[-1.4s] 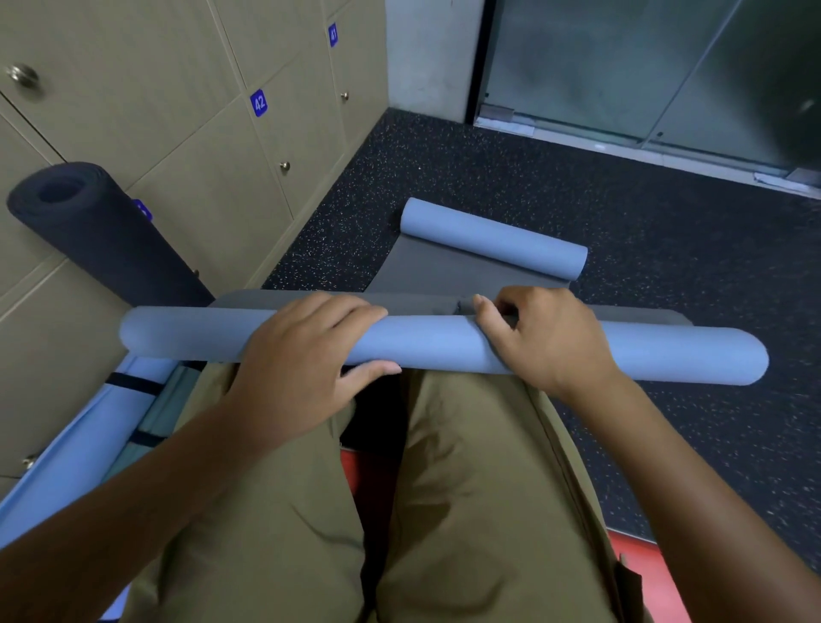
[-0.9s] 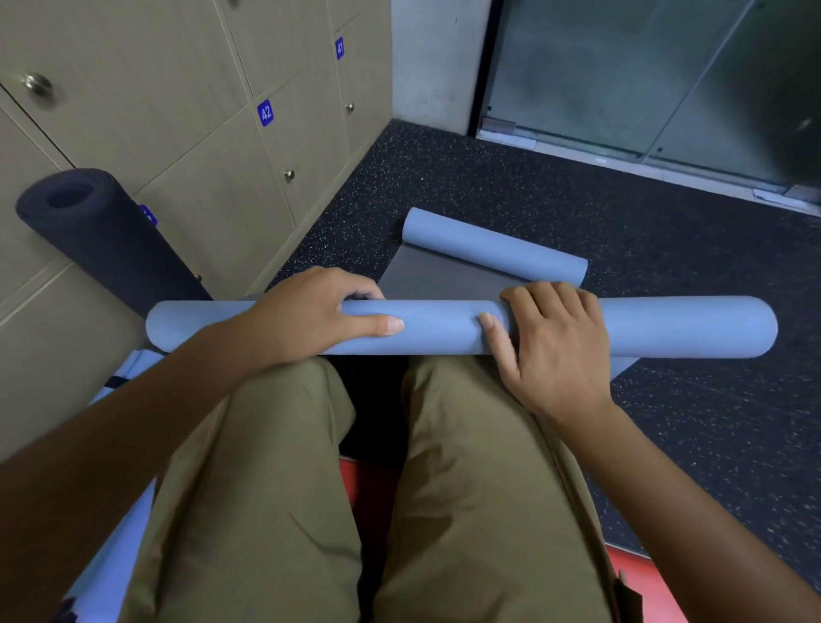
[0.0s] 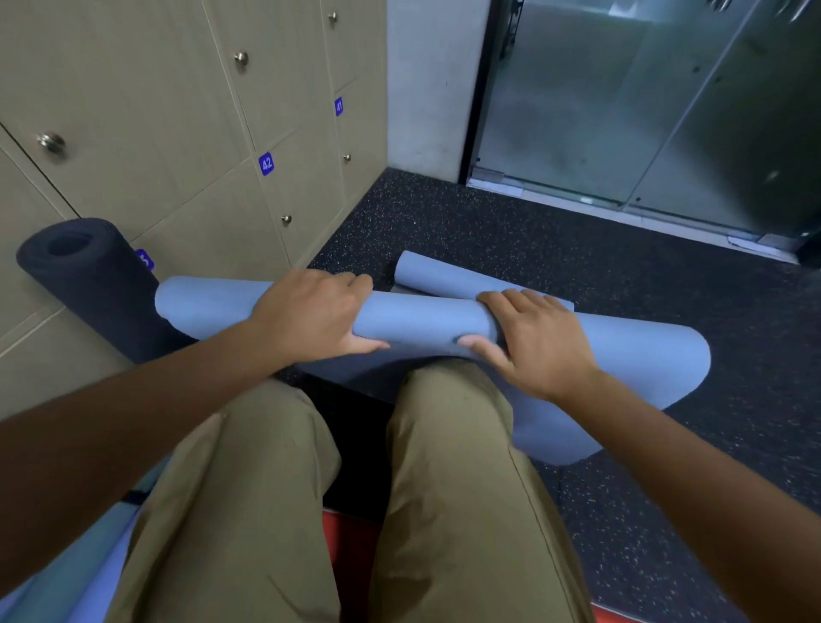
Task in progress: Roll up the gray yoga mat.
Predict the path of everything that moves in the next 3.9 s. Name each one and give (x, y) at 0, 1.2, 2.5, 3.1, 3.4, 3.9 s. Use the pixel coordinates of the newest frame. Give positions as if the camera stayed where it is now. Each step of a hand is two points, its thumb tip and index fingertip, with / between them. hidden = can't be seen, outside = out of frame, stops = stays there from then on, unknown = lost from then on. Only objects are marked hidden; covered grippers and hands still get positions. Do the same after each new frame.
blue and gray yoga mat: (430, 324) (381, 312) outside (349, 600) (340, 540) (342, 476)
left hand: (383, 347)/(342, 308) (82, 393)/outside outside outside/(267, 565) (252, 601)/(280, 508) (279, 480)/(298, 429)

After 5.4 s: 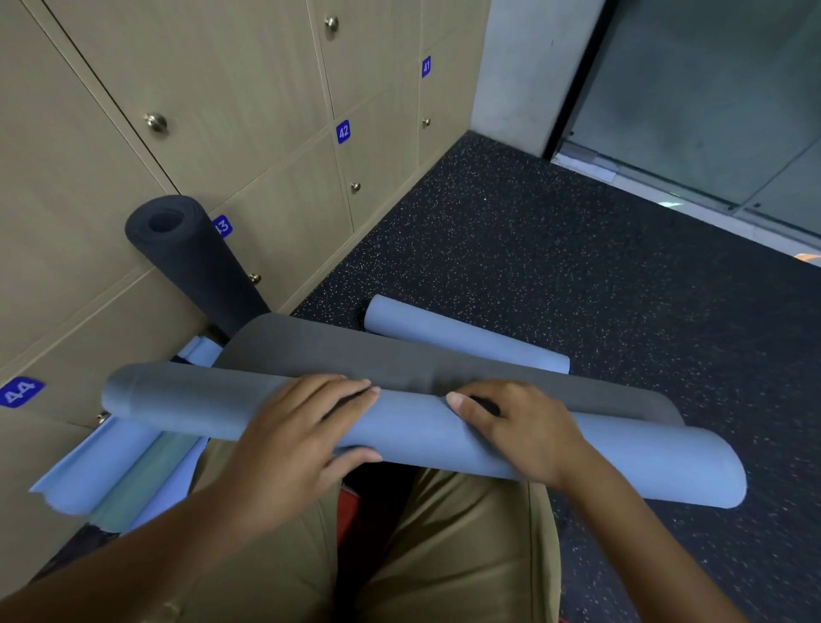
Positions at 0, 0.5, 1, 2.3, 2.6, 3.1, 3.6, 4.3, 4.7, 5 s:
blue and gray yoga mat: (417, 424) (432, 400) (435, 375) (426, 325) (437, 299) (398, 184) (219, 470) (285, 577) (312, 560) (317, 538)
left hand: (378, 444)/(368, 390) (385, 382)/(383, 365) (401, 393)/(396, 338) (382, 355)/(383, 296) (394, 302)/(387, 249) (305, 212)/(302, 88) (68, 573)/(140, 387) outside/(245, 512) outside/(268, 541) outside/(291, 482)
right hand: (452, 393)/(452, 403) (478, 400)/(495, 380) (478, 341)/(493, 366) (460, 295)/(482, 324) (491, 338)/(498, 256) (500, 251)/(516, 97) (283, 607)/(311, 373) outside/(357, 554) outside/(363, 490) outside/(352, 486)

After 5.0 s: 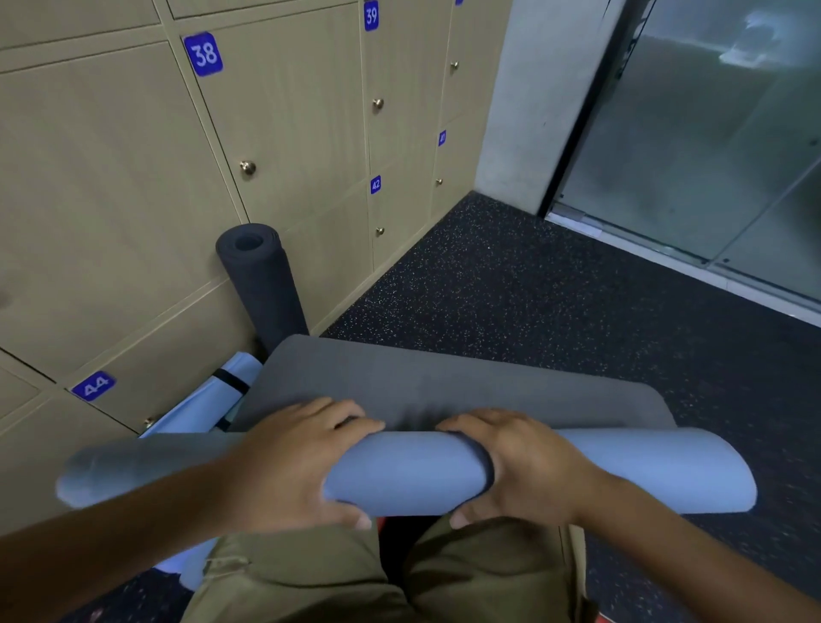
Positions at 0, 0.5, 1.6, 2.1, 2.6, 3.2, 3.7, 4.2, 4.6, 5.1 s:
blue and gray yoga mat: (410, 465) (413, 436) (430, 386) (429, 362) (427, 347) (422, 335) (426, 332) (438, 297) (424, 259) (375, 353)
left hand: (372, 527)/(383, 427) (371, 481)/(384, 411) (403, 428)/(402, 355) (399, 370)/(394, 347) (392, 400)/(392, 317) (391, 355)/(401, 320) (385, 368)/(395, 297) (380, 313)/(392, 262) (364, 273)/(376, 195) (307, 397)/(341, 309)
right hand: (452, 529)/(432, 431) (453, 464)/(447, 381) (467, 341)/(474, 345) (478, 329)/(489, 342) (459, 305)/(473, 335) (455, 370)/(463, 311) (463, 347)/(458, 315) (482, 329)/(485, 259) (483, 297)/(493, 187) (429, 431)/(428, 287)

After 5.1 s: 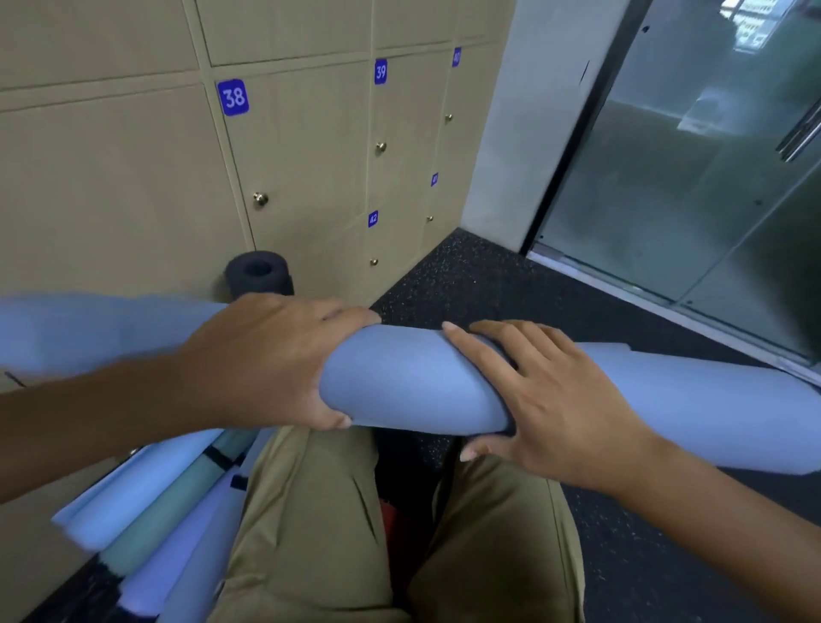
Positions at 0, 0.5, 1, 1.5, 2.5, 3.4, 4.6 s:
blue and gray yoga mat: (408, 380) (400, 493) (401, 483) (414, 457) (429, 410) (426, 374) (431, 347)
left hand: (346, 421)/(376, 340) (329, 570)/(356, 476) (370, 534)/(381, 432) (390, 501)/(388, 414) (419, 417)/(389, 385) (415, 345)/(391, 341) (400, 375)/(392, 321)
right hand: (456, 454)/(457, 321) (432, 550)/(433, 449) (436, 516)/(420, 435) (444, 451)/(451, 420) (448, 362)/(473, 388) (466, 333)/(476, 357) (482, 386)/(477, 307)

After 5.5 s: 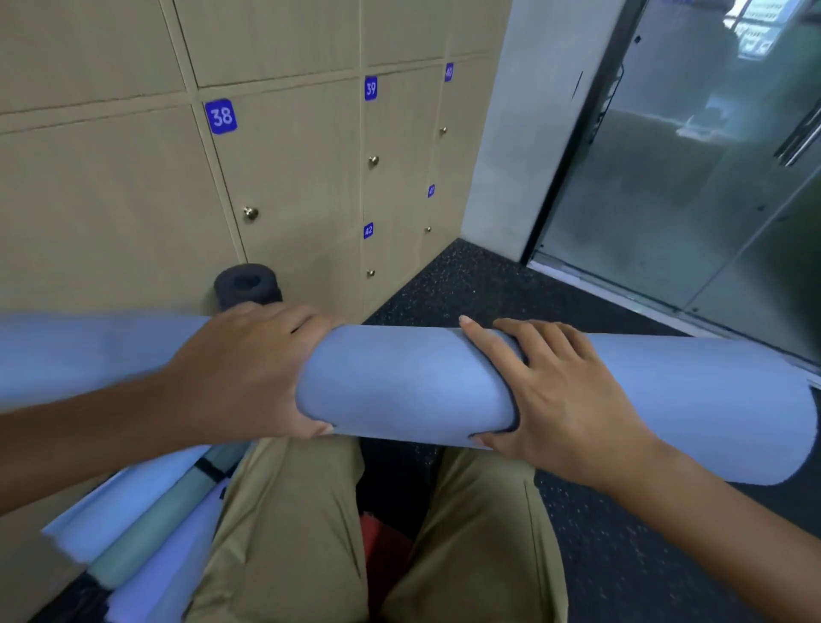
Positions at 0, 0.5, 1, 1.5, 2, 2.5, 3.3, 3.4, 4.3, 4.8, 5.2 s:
blue and gray yoga mat: (404, 383) (392, 562) (411, 574) (426, 565) (435, 540) (429, 524) (432, 493) (427, 490) (427, 437) (418, 418) (431, 403)
left hand: (327, 435)/(327, 363) (320, 618)/(314, 496) (386, 466)/(444, 409) (407, 392)/(439, 362) (416, 411)/(442, 361) (456, 344)/(442, 345) (488, 293)/(452, 295) (489, 294)/(450, 296) (491, 317)/(437, 323) (471, 359)/(448, 356) (417, 397)/(409, 354)
right hand: (474, 441)/(473, 320) outside/(463, 508) outside/(461, 530) outside/(463, 525) outside/(457, 505) (442, 577)/(465, 487) (459, 499)/(481, 457) (454, 492)/(478, 452) (448, 449)/(476, 407) (447, 427)/(468, 387) (456, 397)/(471, 372)

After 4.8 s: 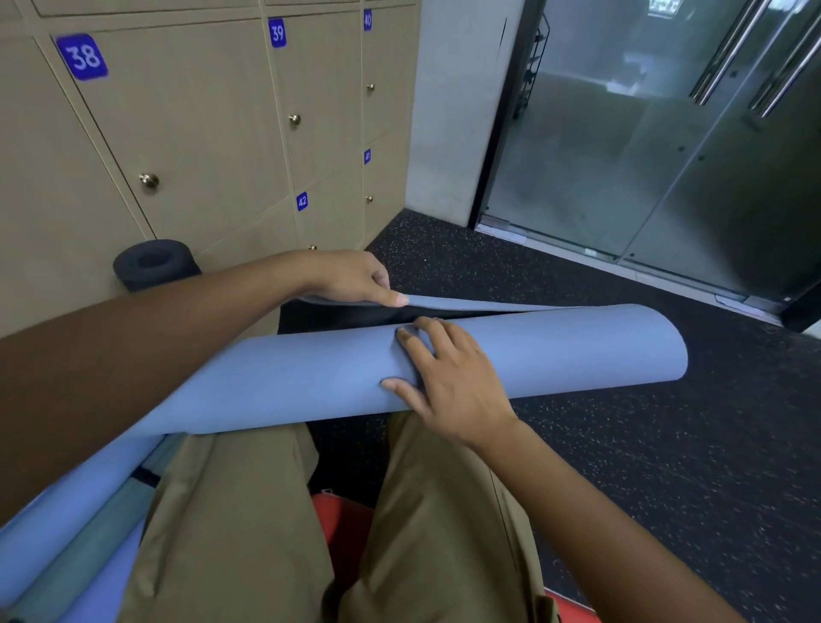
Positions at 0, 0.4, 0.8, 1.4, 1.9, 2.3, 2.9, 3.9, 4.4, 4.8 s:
blue and gray yoga mat: (359, 372) (371, 354) (357, 347) (368, 307) (349, 431) (342, 463) (360, 416) (396, 349) (438, 195) (424, 185)
left hand: (409, 302)/(386, 304) (352, 347)/(342, 305) (337, 418)/(326, 314) (334, 354)/(329, 275) (308, 499)/(317, 372) (316, 536)/(327, 419) (370, 467)/(352, 385) (365, 409)/(372, 308) (430, 260)/(399, 177) (416, 277)/(384, 182)
right hand: (389, 375)/(410, 333) (397, 343)/(413, 317) (388, 379)/(398, 304) (412, 354)/(402, 255) (389, 506)/(382, 386) (366, 531)/(381, 435) (367, 385)/(381, 362) (427, 327)/(444, 293) (465, 195)/(502, 205) (402, 219)/(445, 195)

